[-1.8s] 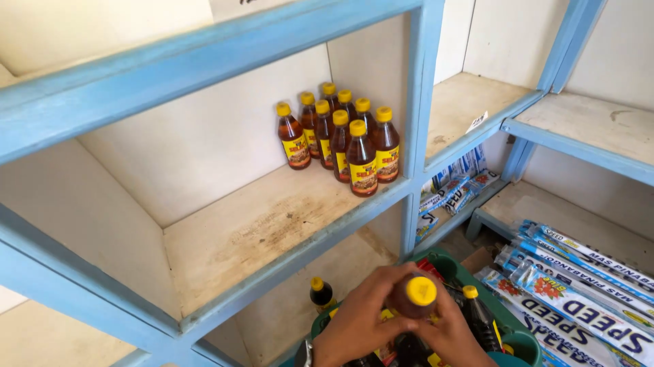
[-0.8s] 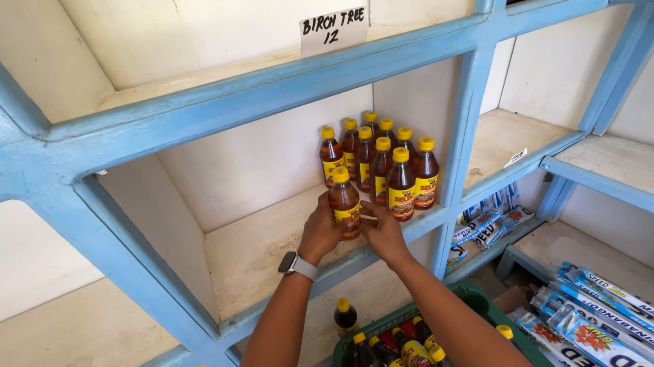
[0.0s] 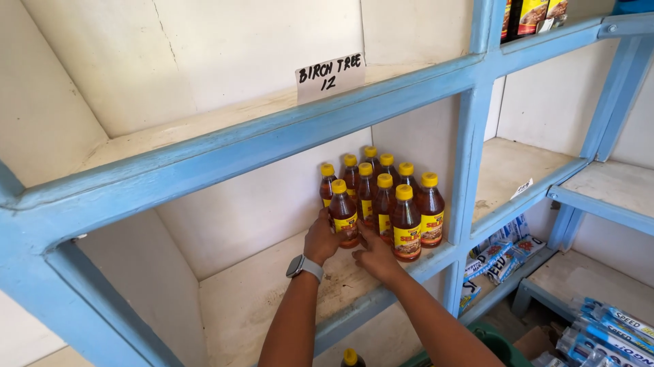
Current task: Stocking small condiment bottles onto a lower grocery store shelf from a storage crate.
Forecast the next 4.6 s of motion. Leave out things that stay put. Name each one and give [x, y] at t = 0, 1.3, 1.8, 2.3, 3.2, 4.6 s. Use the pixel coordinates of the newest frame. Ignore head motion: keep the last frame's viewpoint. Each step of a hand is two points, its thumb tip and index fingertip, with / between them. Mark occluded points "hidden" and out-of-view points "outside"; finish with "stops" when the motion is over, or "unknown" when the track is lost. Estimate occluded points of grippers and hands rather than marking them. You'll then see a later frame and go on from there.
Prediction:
left hand: [352, 233]/[329, 208] [346, 244]/[333, 214] [346, 245]/[332, 215] [309, 214]/[298, 196] outside outside
right hand: [354, 254]/[360, 219] [349, 256]/[343, 229] [346, 258]/[339, 233] [437, 323]/[426, 304] outside outside

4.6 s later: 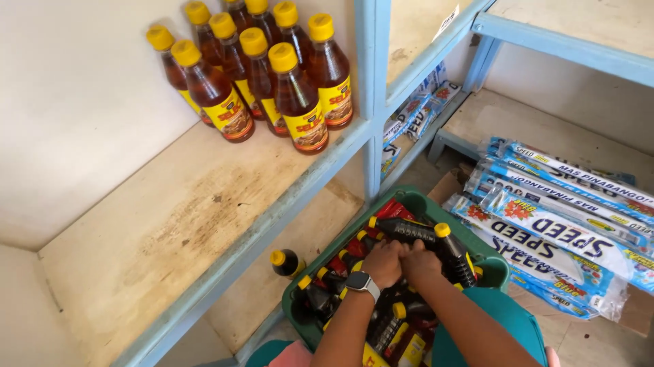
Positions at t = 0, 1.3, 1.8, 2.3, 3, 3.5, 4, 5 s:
amber sauce bottle with yellow cap: hidden hidden [414, 257] [245, 161] [235, 145] [237, 132] [238, 121] [237, 119]
left hand: [397, 263]/[397, 254] [396, 267]/[395, 261] [395, 247]/[386, 230] [272, 181]/[228, 123] [262, 173]/[239, 127] [266, 165]/[229, 132] [257, 161]/[231, 129] [262, 172]/[230, 127]
right hand: [405, 267]/[407, 251] [404, 275]/[412, 244] [430, 271]/[430, 232] [271, 203]/[279, 136] [265, 174]/[263, 128] [274, 167]/[269, 126] [277, 172]/[273, 124] [278, 178]/[271, 125]

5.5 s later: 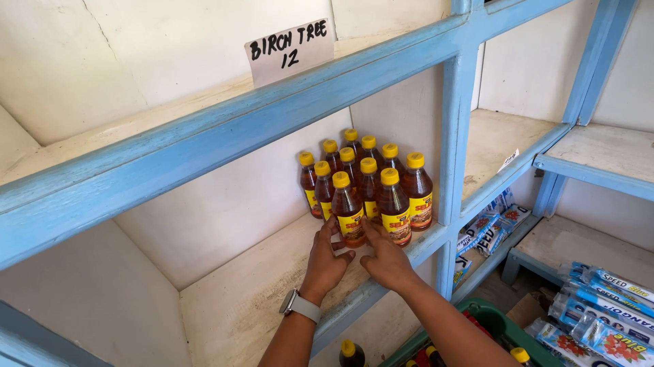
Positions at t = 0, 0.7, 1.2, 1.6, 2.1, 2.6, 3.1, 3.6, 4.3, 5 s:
amber sauce bottle with yellow cap: hidden hidden hidden hidden hidden hidden hidden hidden outside [473, 359]
left hand: [354, 254]/[332, 216] [356, 254]/[332, 213] [352, 249]/[330, 213] [327, 223]/[324, 215] outside outside outside outside outside outside
right hand: [367, 261]/[365, 217] [365, 260]/[365, 216] [366, 258]/[363, 217] [438, 329]/[423, 305] outside outside outside outside outside outside/[459, 363]

